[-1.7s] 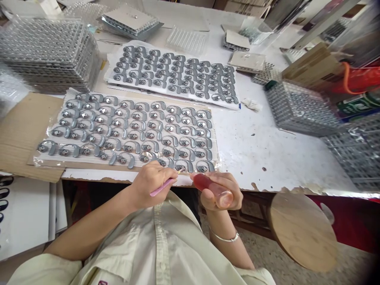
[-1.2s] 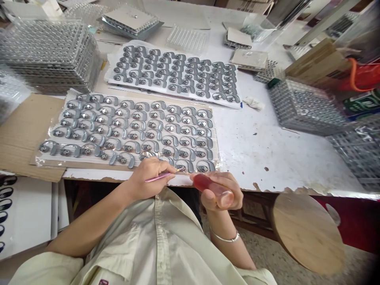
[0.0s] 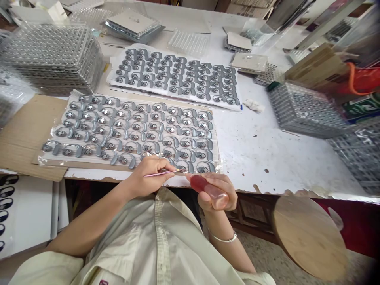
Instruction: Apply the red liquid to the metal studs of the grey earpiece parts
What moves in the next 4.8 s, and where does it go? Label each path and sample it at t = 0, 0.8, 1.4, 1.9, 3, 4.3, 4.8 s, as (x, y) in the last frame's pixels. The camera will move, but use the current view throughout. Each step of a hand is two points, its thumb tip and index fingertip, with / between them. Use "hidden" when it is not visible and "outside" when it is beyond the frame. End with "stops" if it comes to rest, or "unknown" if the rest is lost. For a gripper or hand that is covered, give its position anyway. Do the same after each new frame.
squeeze bottle of red liquid: (208, 190) (275, 166) (253, 169) (238, 172) (238, 172) (246, 175) (250, 186)
thin pink-handled tool: (162, 173) (164, 183) (201, 198) stops
left hand: (171, 173)/(175, 173) (180, 177)/(184, 177) (205, 186)/(207, 189) (208, 190)/(206, 190) (206, 188)/(205, 191) stops
right hand: (198, 193)/(211, 180) (308, 167)/(278, 159) (267, 169)/(247, 159) (228, 172)/(227, 164) (228, 170)/(229, 165) (243, 175)/(239, 169) (243, 183)/(247, 178)

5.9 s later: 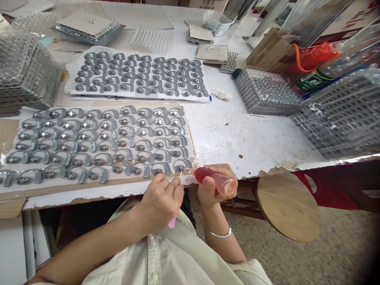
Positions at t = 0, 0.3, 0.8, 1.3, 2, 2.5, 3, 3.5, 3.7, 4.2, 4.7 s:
squeeze bottle of red liquid: (214, 179) (213, 184) (213, 185) (213, 186) (213, 187) (213, 187) (212, 186) (213, 184) (213, 184) (212, 184) (211, 182)
thin pink-handled tool: (176, 200) (176, 200) (175, 199) (169, 194) (163, 179) (161, 177) stops
left hand: (179, 186)/(181, 188) (178, 185)/(182, 187) (178, 187)/(182, 187) (174, 183)/(181, 185) (170, 176)/(175, 176) stops
right hand: (204, 176)/(212, 170) (202, 179)/(210, 173) stops

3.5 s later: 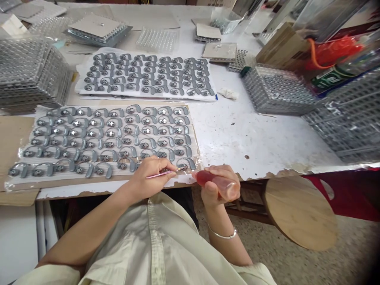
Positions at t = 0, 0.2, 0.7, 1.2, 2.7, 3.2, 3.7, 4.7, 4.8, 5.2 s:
squeeze bottle of red liquid: (217, 183) (217, 183) (215, 183) (214, 181) (209, 144) (197, 146) (197, 145) (200, 144) stops
thin pink-handled tool: (163, 173) (163, 173) (163, 174) (163, 174) (173, 175) stops
left hand: (172, 172)/(176, 172) (172, 172)/(177, 172) (172, 172)/(176, 172) (173, 172)/(177, 172) (177, 163)/(178, 169) stops
right hand: (207, 181)/(211, 174) (206, 181)/(211, 173) (205, 181)/(209, 173) (205, 180)/(211, 171) (209, 141)/(207, 138) (189, 144)/(194, 139) (188, 143)/(193, 139) (191, 142)/(197, 138) (196, 141)/(200, 138) (194, 139)/(198, 138)

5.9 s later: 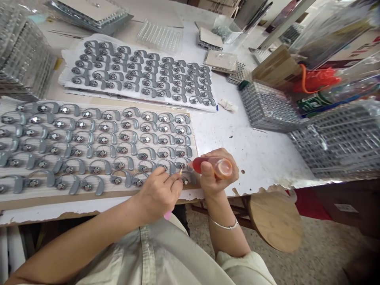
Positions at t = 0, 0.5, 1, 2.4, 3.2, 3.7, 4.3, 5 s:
thin pink-handled tool: (175, 194) (172, 192) (169, 190) (160, 178) (171, 182) (170, 182) (169, 177) (168, 174)
left hand: (179, 179)/(180, 187) (175, 180)/(180, 184) (174, 179)/(178, 182) (171, 169)/(171, 169) (177, 175)/(181, 176) (177, 175)/(181, 177) (179, 172)/(180, 175) (177, 171)/(180, 171)

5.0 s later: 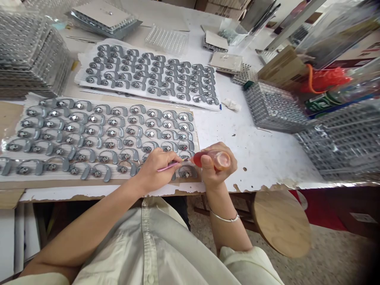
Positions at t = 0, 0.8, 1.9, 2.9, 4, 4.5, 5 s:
squeeze bottle of red liquid: (211, 160) (211, 161) (223, 168) (221, 151) (201, 152) (203, 150) (206, 152)
thin pink-handled tool: (170, 166) (170, 166) (50, 167) (174, 178) stops
cardboard tray of grey earpiece parts: (110, 140) (110, 140) (100, 147) (106, 143) stops
left hand: (179, 163)/(182, 164) (180, 163)/(182, 164) (71, 156)/(69, 150) (178, 168)/(178, 171) stops
right hand: (202, 153)/(205, 155) (204, 155)/(206, 156) (239, 152)/(224, 160) (216, 147)/(214, 143) (190, 148)/(196, 146) (193, 146)/(198, 144) (195, 145)/(202, 146)

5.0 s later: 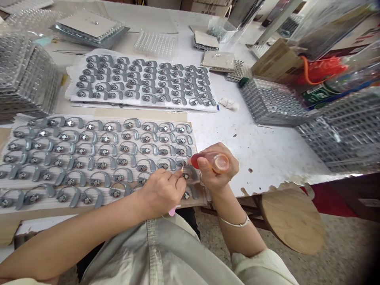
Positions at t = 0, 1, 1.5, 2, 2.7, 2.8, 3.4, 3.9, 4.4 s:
squeeze bottle of red liquid: (209, 162) (215, 173) (213, 176) (213, 178) stops
thin pink-handled tool: (178, 191) (176, 189) (176, 190) (175, 188) (170, 184) (170, 184) (168, 175) (167, 171) (166, 171)
left hand: (181, 178)/(179, 184) (181, 178)/(179, 183) (181, 179)/(179, 182) (177, 179)/(178, 182) (175, 176)/(180, 176) (175, 176)/(180, 176) (174, 172)/(179, 171) stops
right hand: (197, 156)/(204, 156) (203, 167)/(210, 163) (201, 169)/(210, 165) (201, 171)/(209, 168) (202, 173)/(209, 169) stops

